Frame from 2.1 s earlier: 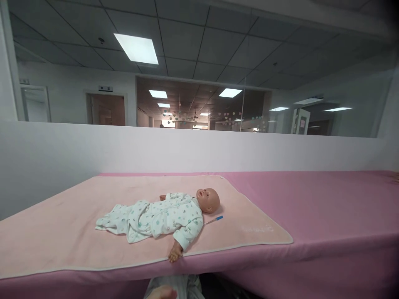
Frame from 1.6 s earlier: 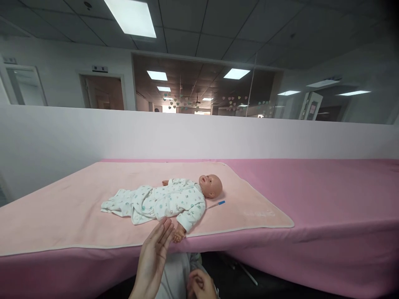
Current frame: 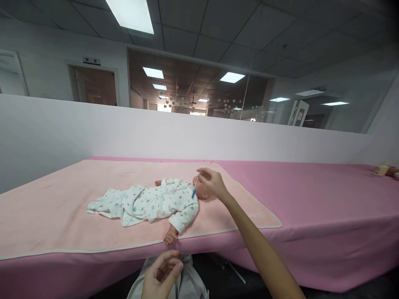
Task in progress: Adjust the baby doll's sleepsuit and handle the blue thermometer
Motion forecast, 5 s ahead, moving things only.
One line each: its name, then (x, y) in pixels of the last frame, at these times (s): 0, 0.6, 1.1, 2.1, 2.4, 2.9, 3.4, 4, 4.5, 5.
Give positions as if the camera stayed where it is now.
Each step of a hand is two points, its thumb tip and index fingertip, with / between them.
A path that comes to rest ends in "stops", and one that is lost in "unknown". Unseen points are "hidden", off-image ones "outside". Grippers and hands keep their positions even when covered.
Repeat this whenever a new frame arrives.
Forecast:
blue-capped thermometer: (196, 188) (185, 177) (172, 192) (210, 211) stops
left hand: (182, 256)/(176, 250) (154, 210)/(156, 212) (161, 199)/(163, 196) (186, 189)/(188, 189) (184, 188)/(184, 187) (182, 189)/(183, 188) (182, 190)/(183, 187) (183, 190)/(185, 188) (178, 192)/(178, 190) (174, 194)/(173, 191)
right hand: (200, 176)/(197, 172) (191, 174)/(194, 177) (185, 184)/(189, 187) (216, 217)/(216, 220) (197, 198)/(195, 199) (185, 191)/(185, 190) (184, 190)/(187, 189) (185, 190)/(185, 189) (187, 192)/(186, 194) (188, 192)/(188, 194)

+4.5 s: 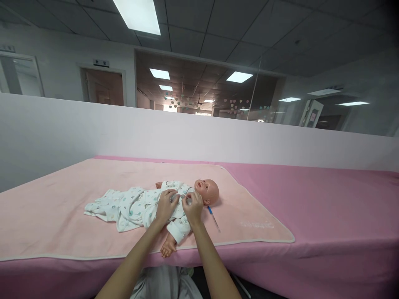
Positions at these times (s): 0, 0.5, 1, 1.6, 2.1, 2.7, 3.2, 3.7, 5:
blue-capped thermometer: (214, 218) (214, 218) (214, 218) (214, 218) (214, 218) (214, 218) (214, 218) (200, 205) hidden
left hand: (179, 196)/(179, 194) (174, 198)/(173, 195) (172, 198)/(173, 196) (173, 199)/(172, 199) (169, 200)/(168, 201) (160, 202)/(161, 200) (162, 202)/(162, 201) (160, 198)/(159, 200) (175, 194)/(174, 198)
right hand: (188, 197)/(187, 198) (189, 196)/(189, 198) (189, 196)/(189, 198) (189, 196)/(188, 198) (189, 196)/(189, 199) (191, 195)/(191, 197) (191, 195)/(191, 198) (197, 204)/(196, 204) (188, 187)/(186, 181)

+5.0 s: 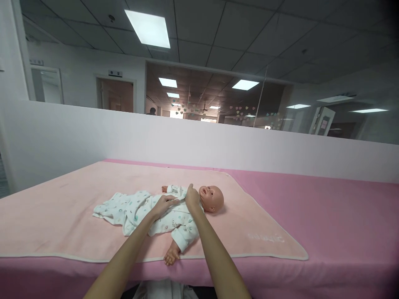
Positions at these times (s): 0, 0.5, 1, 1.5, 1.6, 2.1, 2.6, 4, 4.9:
left hand: (180, 201)/(179, 205) (184, 216)/(182, 205) (184, 209)/(181, 206) (174, 193)/(176, 183) (176, 195)/(178, 185) (173, 194)/(171, 193) unknown
right hand: (192, 194)/(191, 188) (207, 182)/(208, 184) (210, 189)/(209, 193) (210, 190)/(211, 195) (210, 190)/(211, 195) (209, 188)/(211, 193) (209, 189)/(209, 194) (200, 191)/(201, 194) (199, 179)/(197, 182)

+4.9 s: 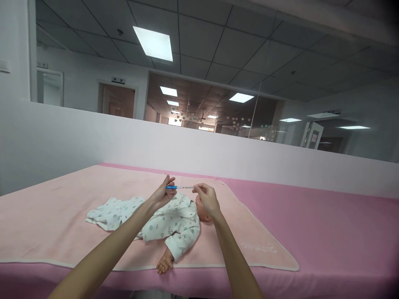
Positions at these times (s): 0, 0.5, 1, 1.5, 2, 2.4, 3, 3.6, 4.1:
blue-capped thermometer: (181, 188) (224, 236) (224, 239) stops
left hand: (169, 175)/(174, 179) (187, 219)/(189, 207) (189, 208)/(191, 200) (188, 209)/(188, 209) (185, 207)/(187, 208) (184, 207)/(188, 205) (174, 210)/(175, 208) stops
right hand: (196, 186)/(194, 188) (234, 238)/(232, 236) (195, 211)/(193, 207) (192, 209)/(190, 212) (192, 208)/(189, 211) (191, 209)/(191, 208) (177, 209)/(175, 208) stops

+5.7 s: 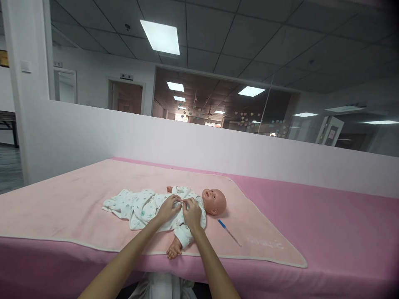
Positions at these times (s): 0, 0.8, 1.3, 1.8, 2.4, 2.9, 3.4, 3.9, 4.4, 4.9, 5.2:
left hand: (181, 204)/(183, 203) (179, 204)/(181, 204) (183, 202)/(185, 202) (181, 205)/(183, 204) (192, 202)/(197, 198) (191, 201)/(193, 192) (190, 201)/(192, 193) (191, 201)/(191, 194) (189, 201)/(193, 197) (188, 203)/(193, 199) (186, 202)/(193, 201)
right hand: (186, 203)/(182, 202) (186, 202)/(184, 202) (188, 201)/(188, 199) (195, 200)/(192, 198) (194, 198)/(195, 199) (195, 200)/(191, 199) (195, 200)/(193, 201) (193, 198)/(192, 200) (196, 201)/(194, 199) (193, 202)/(195, 203) (192, 202)/(195, 203)

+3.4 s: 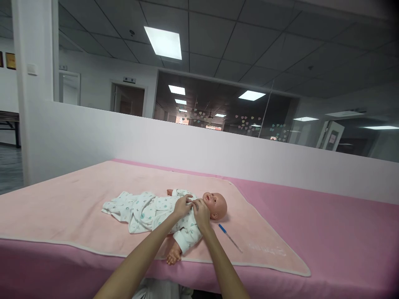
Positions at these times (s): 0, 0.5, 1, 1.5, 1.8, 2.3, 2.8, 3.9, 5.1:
left hand: (190, 205)/(192, 197) (191, 205)/(191, 198) (189, 204)/(193, 200) (188, 206)/(193, 202) (186, 206)/(193, 205) (187, 208)/(191, 204) (166, 212)/(168, 208) (167, 213)/(170, 207) (168, 209)/(169, 210)
right hand: (195, 204)/(193, 204) (193, 202)/(192, 203) (196, 204)/(194, 203) (193, 206)/(195, 206) (192, 206)/(195, 206) (191, 205)/(196, 210) (194, 205)/(195, 209) (173, 211)/(171, 209) (174, 207)/(173, 208)

